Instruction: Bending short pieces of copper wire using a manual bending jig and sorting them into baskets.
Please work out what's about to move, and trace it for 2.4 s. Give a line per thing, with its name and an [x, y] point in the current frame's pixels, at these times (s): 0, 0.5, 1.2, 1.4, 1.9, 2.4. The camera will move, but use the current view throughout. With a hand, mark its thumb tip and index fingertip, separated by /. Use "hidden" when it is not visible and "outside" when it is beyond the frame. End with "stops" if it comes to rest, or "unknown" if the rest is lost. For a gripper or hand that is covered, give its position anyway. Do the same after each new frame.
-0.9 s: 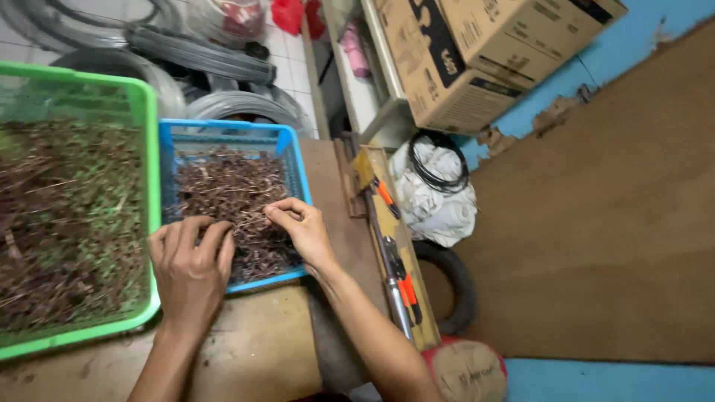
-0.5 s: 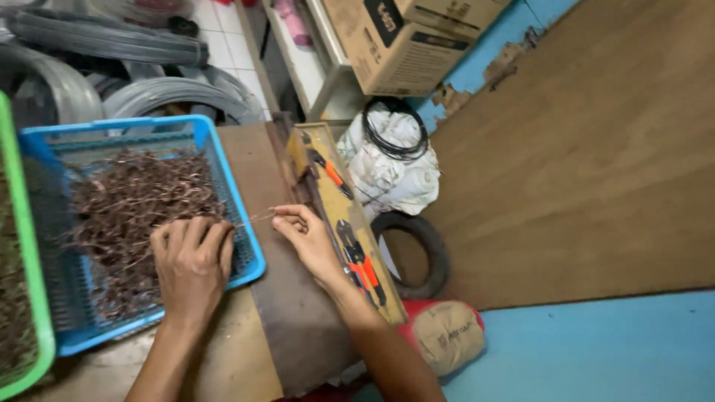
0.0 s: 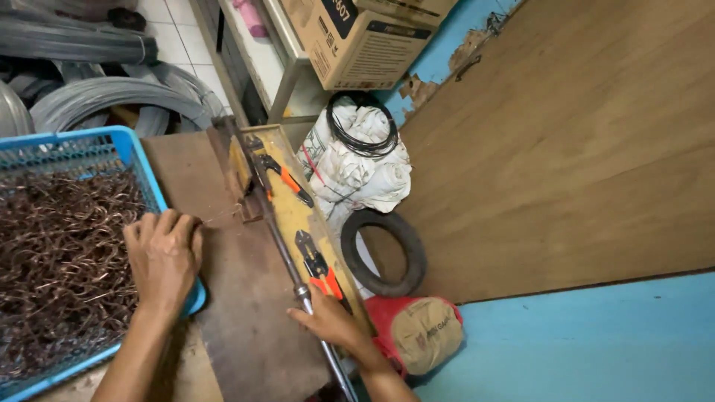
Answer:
short copper wire piece: [218, 220] [228, 208] [239, 193] stops
steel lever of the bending jig: [288, 262] [293, 241] [291, 238] [291, 241] [290, 242] [287, 252]
left hand: [198, 227]/[190, 226] [213, 207]/[209, 207] [229, 195]/[227, 196] [230, 189]/[227, 189] stops
right hand: [289, 311]/[298, 299] [306, 301]/[315, 300] [302, 296]/[316, 297] [301, 297]/[310, 300] [304, 301]/[312, 301] [293, 294]/[299, 297]

